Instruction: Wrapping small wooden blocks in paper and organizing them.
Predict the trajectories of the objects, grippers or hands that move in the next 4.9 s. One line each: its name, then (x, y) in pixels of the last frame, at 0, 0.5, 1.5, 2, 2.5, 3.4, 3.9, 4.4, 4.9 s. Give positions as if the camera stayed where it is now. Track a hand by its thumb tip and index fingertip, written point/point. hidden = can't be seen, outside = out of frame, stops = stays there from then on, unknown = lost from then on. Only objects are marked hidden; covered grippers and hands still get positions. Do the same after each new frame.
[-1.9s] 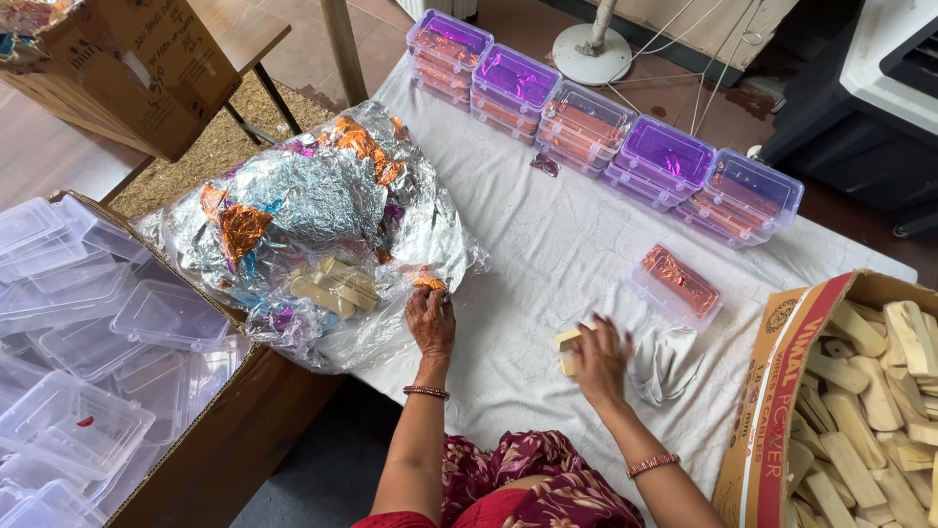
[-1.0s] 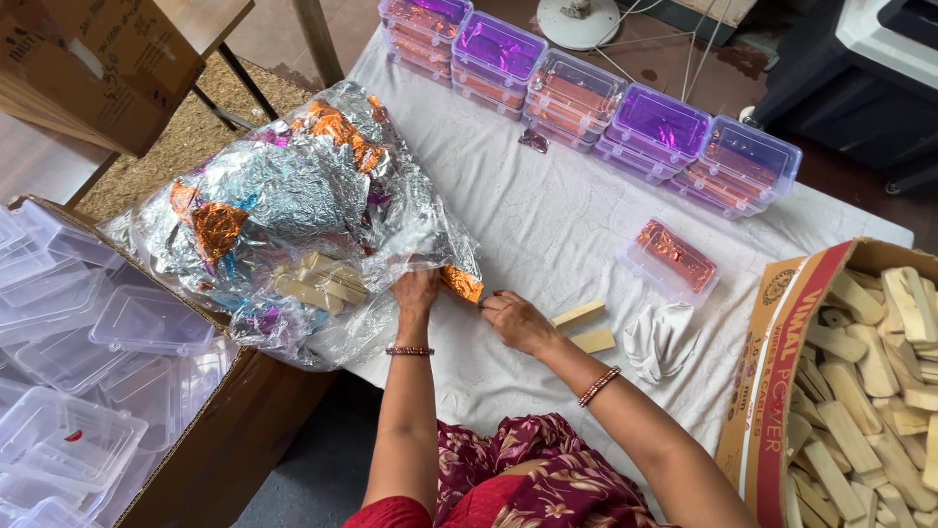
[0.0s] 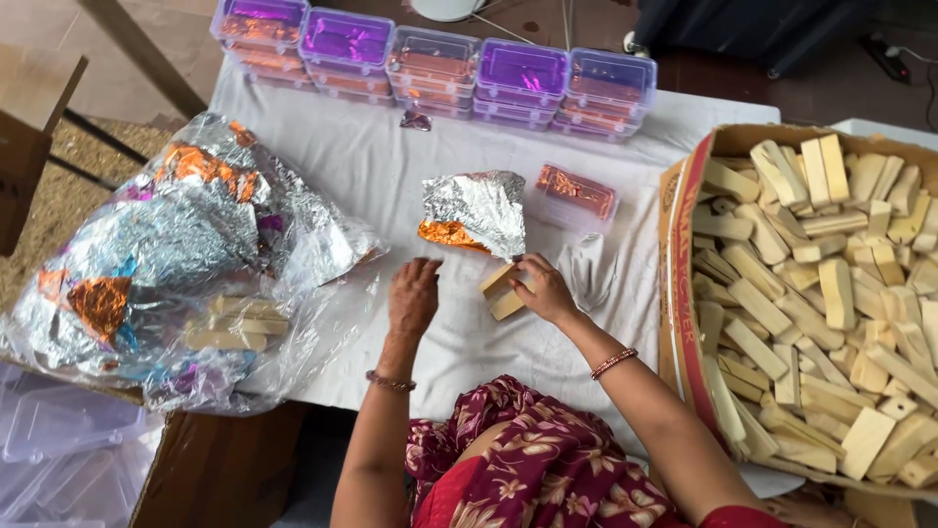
orange and silver foil sheet: (475, 213) (462, 214) (489, 252) (501, 255) (506, 267) (500, 262) (503, 261) (496, 265) (501, 256)
pair of small wooden blocks: (503, 292) (506, 289) (514, 264) (507, 261) (518, 257) (519, 280) (510, 289) (505, 294) (497, 284)
left hand: (434, 277)/(435, 258) (456, 234)/(451, 231) (497, 315)/(508, 305) (463, 263)/(462, 253) (467, 261)/(471, 235) (480, 317)/(479, 234) (473, 294)/(485, 276) (489, 328)/(482, 269) (492, 318)/(477, 247)
right hand: (511, 281)/(517, 268) (525, 315)/(513, 270) (520, 288)/(528, 253) (492, 281)/(492, 268) (509, 324)/(485, 328) (535, 308)/(535, 272) (532, 304)/(523, 281) (515, 291)/(519, 287) (508, 303)/(506, 274)

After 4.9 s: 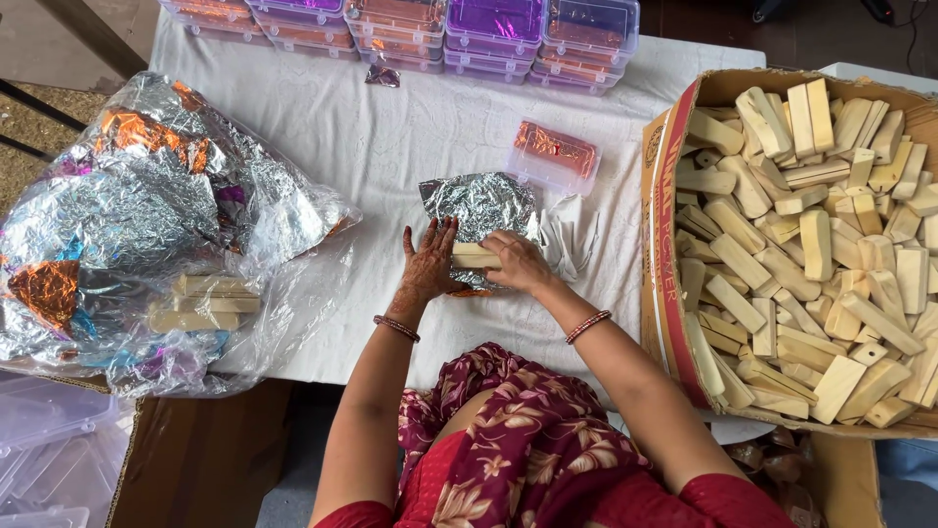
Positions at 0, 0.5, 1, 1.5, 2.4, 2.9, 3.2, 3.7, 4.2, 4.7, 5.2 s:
pair of small wooden blocks: (475, 257) (480, 254) (485, 247) (485, 254) (490, 262) (494, 262) (483, 266) (477, 262) hidden hidden hidden
left hand: (471, 292)/(452, 219) (472, 267)/(474, 241) (467, 257)/(472, 246) (475, 269)/(474, 250) (474, 280)/(480, 254) (478, 280)/(487, 255) (477, 281)/(486, 250) (471, 275)/(485, 259) (469, 281)/(483, 265) (471, 279)/(489, 269) (468, 276)/(484, 262)
right hand: (487, 275)/(484, 247) (491, 274)/(485, 246) (499, 280)/(512, 250) (493, 303)/(502, 278) (527, 241)/(532, 236) (516, 255)/(539, 218) (499, 270)/(505, 246) (511, 246)/(508, 233) (482, 202)/(484, 197) (495, 175)/(469, 149) (485, 172)/(478, 168)

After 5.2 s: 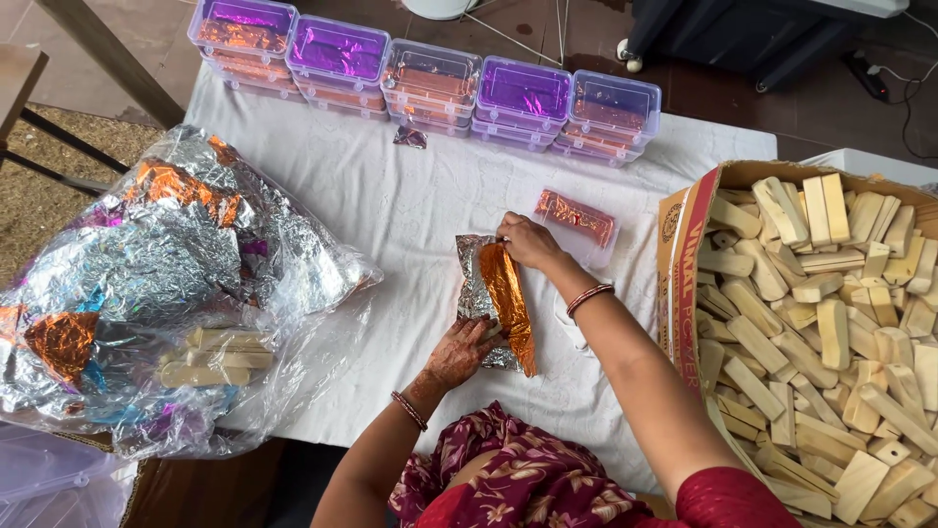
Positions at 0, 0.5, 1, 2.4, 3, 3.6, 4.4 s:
left hand: (488, 349)/(505, 335) (485, 350)/(504, 336) (485, 352)/(505, 332) (499, 343)/(501, 327) (503, 336)/(500, 330) (504, 337)/(500, 298) (497, 334)/(497, 297)
right hand: (509, 241)/(502, 237) (517, 250)/(489, 243) (509, 261)/(490, 259) (533, 342)/(521, 331) (513, 323)/(514, 317) (509, 319)/(511, 302) (514, 316)/(523, 300)

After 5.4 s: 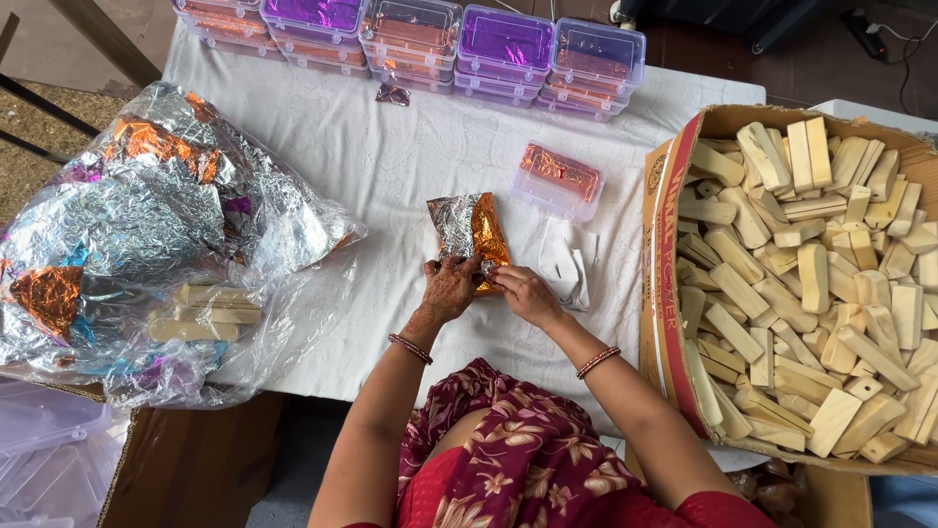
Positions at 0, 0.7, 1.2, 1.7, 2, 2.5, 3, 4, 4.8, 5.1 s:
left hand: (481, 278)/(478, 257) (481, 272)/(478, 267) (473, 270)/(476, 263) (469, 261)/(466, 256) (461, 255)/(458, 244) (471, 280)/(475, 262) (473, 286)/(471, 256) (470, 279)/(472, 248) (463, 250)/(468, 235) (468, 248)/(461, 234)
right hand: (499, 286)/(493, 273) (496, 284)/(493, 284) (505, 278)/(487, 267) (497, 277)/(485, 254) (496, 279)/(478, 252) (496, 260)/(470, 247) (462, 232)/(463, 245) (489, 267)/(482, 248) (491, 259)/(485, 245) (490, 268)/(483, 243)

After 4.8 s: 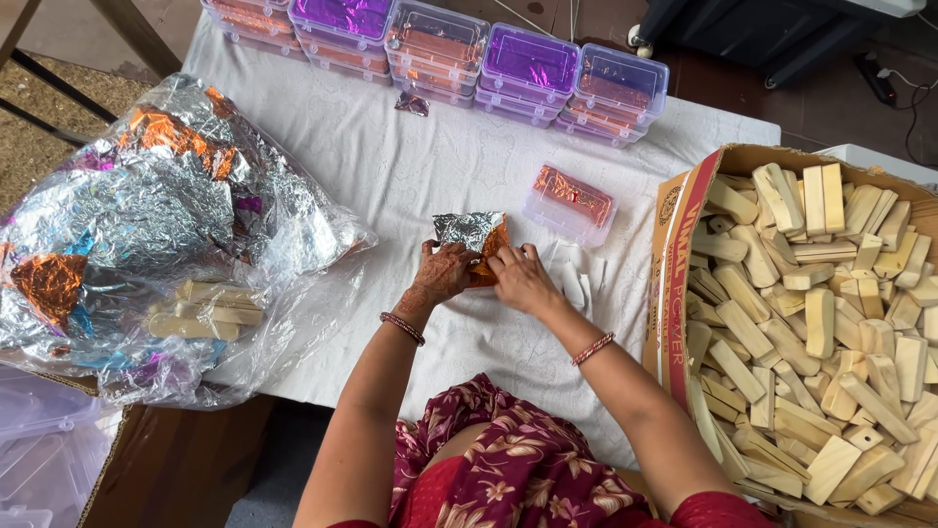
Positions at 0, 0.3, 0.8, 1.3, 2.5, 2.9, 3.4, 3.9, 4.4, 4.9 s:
orange and silver foil sheet: (473, 246) (470, 247) (470, 242) (475, 243) (478, 242) (477, 246) (482, 245) (478, 235) (480, 228) (501, 232)
left hand: (472, 270)/(478, 255) (477, 268)/(471, 253) (491, 277)/(482, 237) (495, 280)/(483, 235) (471, 245)/(470, 236) (478, 265)/(478, 224) (471, 264)/(475, 226) (468, 239)/(474, 217) (471, 244)/(473, 213) (505, 245)/(514, 249)
right hand: (500, 281)/(495, 267) (499, 290)/(493, 265) (506, 275)/(495, 268) (495, 267)/(490, 252) (490, 262)/(484, 247) (501, 251)/(485, 240) (502, 246)/(491, 232) (500, 241)/(495, 230) (498, 249)/(500, 226) (519, 269)/(530, 249)

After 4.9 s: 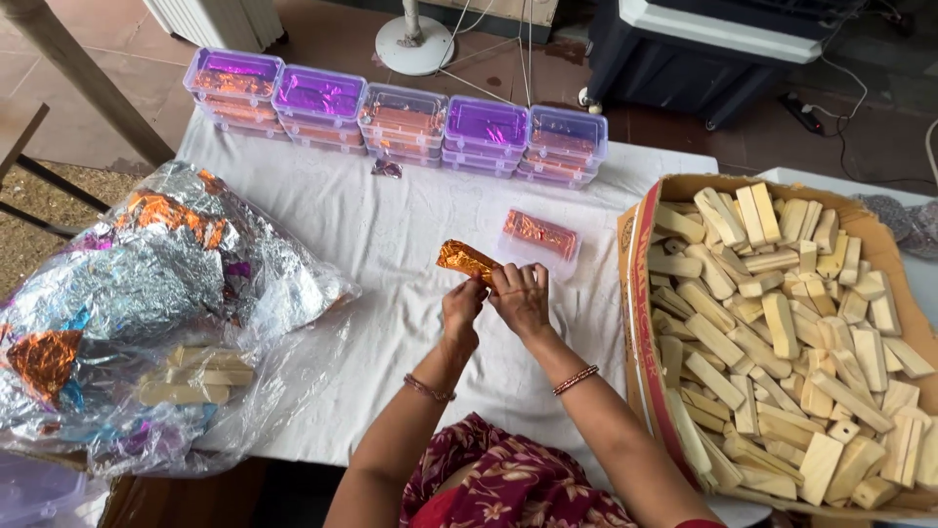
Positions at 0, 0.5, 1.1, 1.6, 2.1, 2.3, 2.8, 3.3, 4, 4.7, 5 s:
orange and silver foil sheet: (471, 263) (504, 286) (550, 289) (550, 284) (543, 245) (546, 244) (543, 241) (547, 243) stops
left hand: (476, 275)/(486, 279) (497, 286)/(500, 274) (490, 249)/(496, 251) (515, 221)/(522, 240) (534, 221)/(532, 228) (530, 238)/(527, 235) (536, 237)/(530, 225) (528, 245)/(522, 225) (531, 246)/(527, 233) (522, 244)/(523, 227) (519, 247)/(518, 232)
right hand: (490, 294)/(497, 275) (521, 302)/(520, 275) (561, 309)/(569, 289) (568, 301)/(574, 282) (562, 257)/(558, 234) (557, 254)/(559, 231) (553, 250)/(553, 228) (547, 257)/(566, 236) (551, 239)/(564, 232) (563, 257)/(572, 246) (565, 258)/(575, 247)

